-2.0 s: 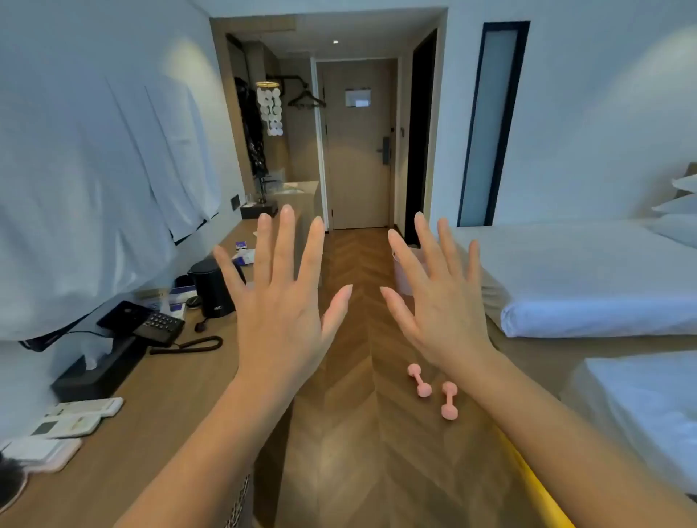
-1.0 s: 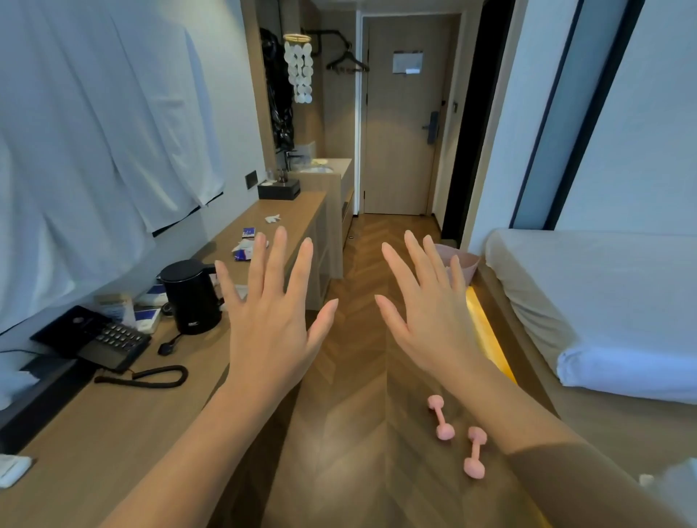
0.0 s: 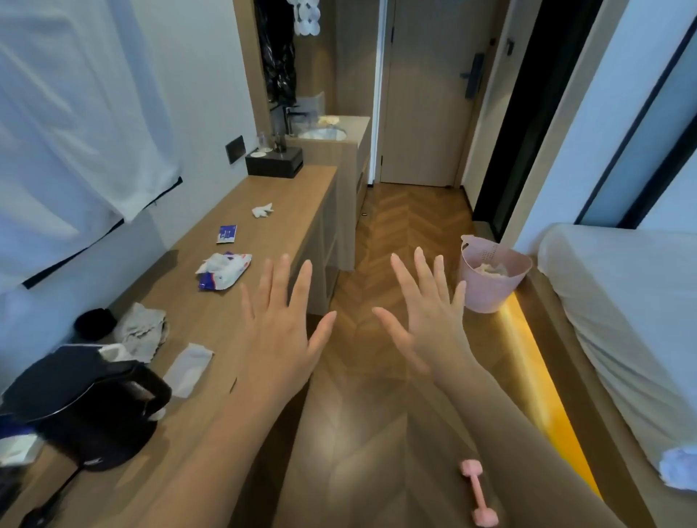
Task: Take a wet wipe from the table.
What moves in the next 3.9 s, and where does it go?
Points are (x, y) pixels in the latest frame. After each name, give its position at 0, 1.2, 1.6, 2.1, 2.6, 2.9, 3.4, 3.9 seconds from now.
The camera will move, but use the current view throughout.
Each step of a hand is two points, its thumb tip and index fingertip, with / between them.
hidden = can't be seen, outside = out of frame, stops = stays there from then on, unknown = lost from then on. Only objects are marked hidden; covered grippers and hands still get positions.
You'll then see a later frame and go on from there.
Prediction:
white wet wipe: hidden hidden hidden hidden (220, 259) (220, 244) (233, 239) (235, 235)
left hand: (332, 308)/(305, 259) (243, 249)/(225, 241) (224, 261)/(209, 262) (212, 273)/(207, 276) (213, 257)/(209, 263) (217, 245)/(211, 235) (219, 241)/(228, 251) (220, 230)/(224, 239)
right hand: (374, 301)/(393, 255) (265, 238)/(264, 219) (244, 250)/(237, 242) (225, 260)/(223, 260) (227, 253)/(226, 252) (224, 240)/(223, 241) (236, 236)/(236, 232) (241, 233)/(238, 232)

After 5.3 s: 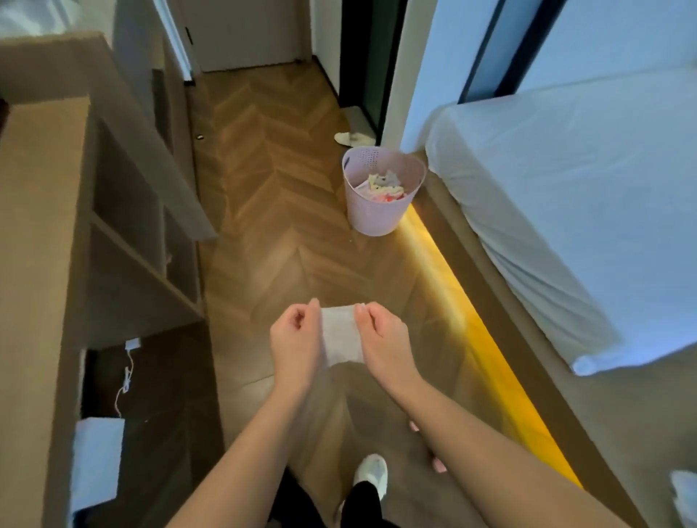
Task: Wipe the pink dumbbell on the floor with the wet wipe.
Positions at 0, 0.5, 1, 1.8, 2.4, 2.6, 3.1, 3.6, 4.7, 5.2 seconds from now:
white wet wipe: (341, 334) (499, 352) (556, 299) (539, 225) (493, 322) (469, 382) (440, 432) (489, 451) (456, 432) (458, 436)
left hand: (311, 301)/(320, 328) (478, 310)/(480, 329) (546, 260)/(539, 274) (514, 206)/(519, 216) (463, 329)/(473, 334) (442, 394)/(456, 396) (426, 448)/(430, 449) (482, 470)/(483, 470) (473, 449)/(468, 454) (479, 445)/(466, 451)
right hand: (359, 305)/(359, 331) (532, 336)/(519, 356) (586, 291)/(568, 305) (545, 208)/(545, 219) (480, 298)/(503, 302) (452, 361)/(473, 366) (429, 416)/(430, 423) (481, 445)/(481, 452) (449, 434)/(452, 432) (452, 438)/(451, 437)

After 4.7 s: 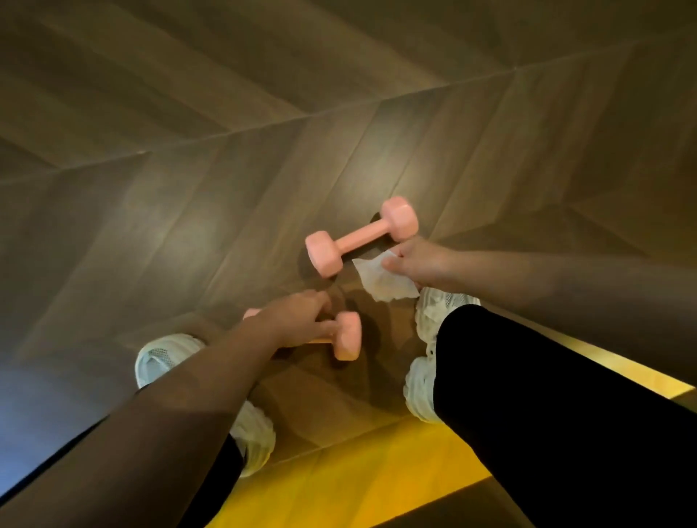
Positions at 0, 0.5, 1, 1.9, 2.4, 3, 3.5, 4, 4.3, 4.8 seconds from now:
white wet wipe: (383, 279) (374, 283) (452, 23) hidden hidden hidden hidden hidden hidden hidden
pink dumbbell: (303, 333) (297, 326) (174, 248) hidden hidden hidden hidden hidden hidden hidden
left hand: (342, 324)/(330, 315) (349, 337)/(334, 317) (356, 162)/(315, 165) unknown
right hand: (382, 258)/(382, 271) (373, 263)/(371, 269) (490, 58)/(385, 71) unknown

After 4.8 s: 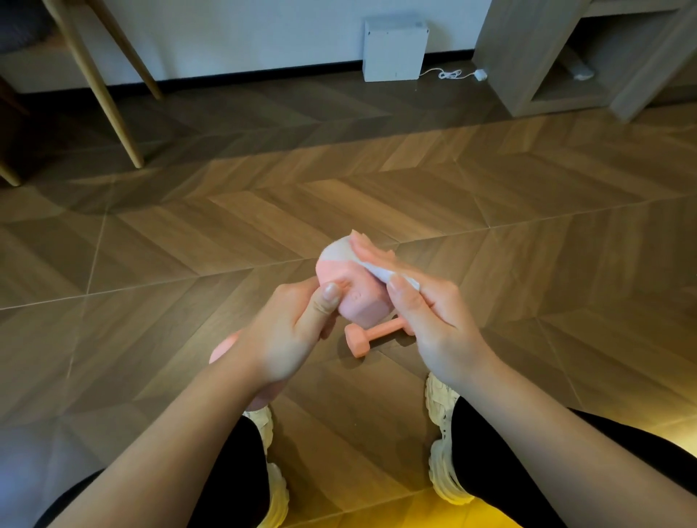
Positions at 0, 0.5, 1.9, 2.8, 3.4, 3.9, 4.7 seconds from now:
left hand: (341, 273)/(337, 326) (326, 267)/(331, 324) (318, 254)/(325, 317) (344, 283)/(341, 336) (312, 253)/(305, 312) (334, 275)/(331, 330) (339, 281)/(325, 335)

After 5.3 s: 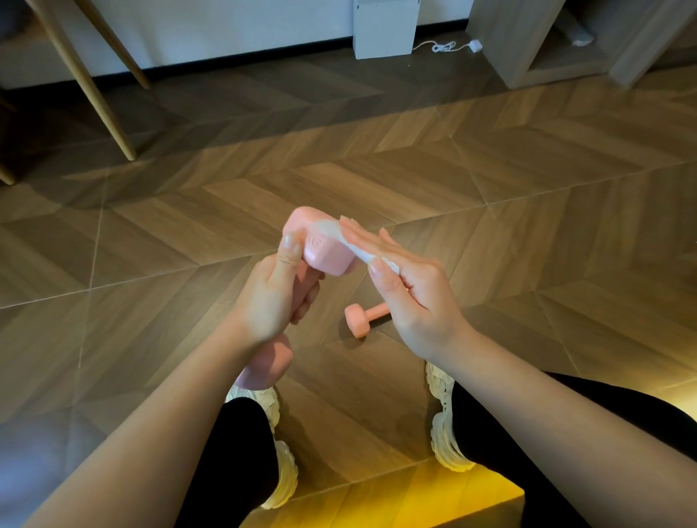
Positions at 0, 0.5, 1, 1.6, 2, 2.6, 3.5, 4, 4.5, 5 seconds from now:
white wet wipe: (351, 246) (387, 267) (388, 272) (378, 286) (387, 312) (387, 295) (339, 277) stops
pink dumbbell: (290, 300) (291, 298) (286, 298) (279, 307) (291, 310) (293, 248) (266, 256) (258, 262) stops
left hand: (294, 225)/(319, 288) (313, 236)/(313, 297) (307, 235)/(308, 293) (338, 272)/(325, 307) (357, 310)/(326, 308) (302, 222)/(306, 243) (266, 219)/(254, 242) (252, 224)/(242, 245) stops
right hand: (374, 259)/(349, 233) (383, 242)/(360, 221) (387, 250)/(359, 230) (359, 254)/(332, 246) (347, 297)/(345, 306) (360, 251)/(352, 282) (327, 270)/(318, 279) (320, 268)/(303, 285) (318, 276)/(302, 281) (321, 276)/(308, 274)

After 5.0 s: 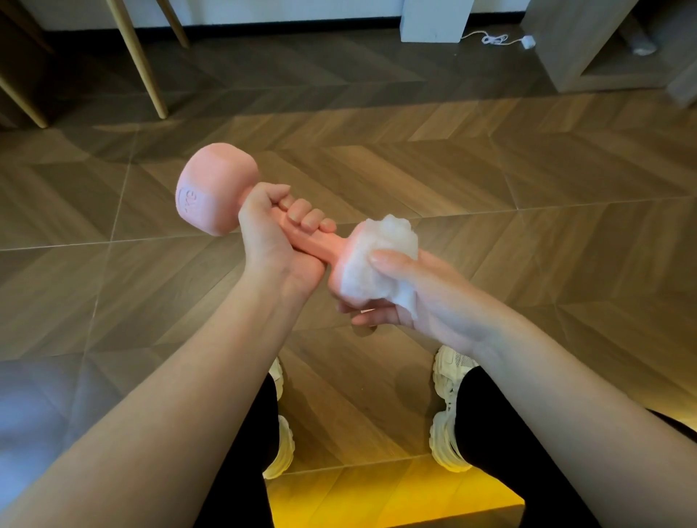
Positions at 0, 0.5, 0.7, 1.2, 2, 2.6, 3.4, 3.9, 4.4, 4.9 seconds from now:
left hand: (292, 191)/(281, 211) (291, 193)/(280, 212) (299, 196)/(287, 216) (292, 187)/(285, 210) (287, 189)/(278, 209) (298, 190)/(288, 210) (305, 193)/(295, 214) (294, 178)/(292, 205) (300, 181)/(291, 205) (304, 182)/(295, 207)
right hand: (363, 255)/(345, 252) (364, 258)/(349, 249) (349, 258)/(352, 247) (351, 256)/(350, 244) (356, 272)/(347, 238) (352, 257)/(336, 257) (349, 255)/(347, 254) (355, 261)/(362, 225) (363, 252)/(351, 246) (357, 253)/(348, 252)

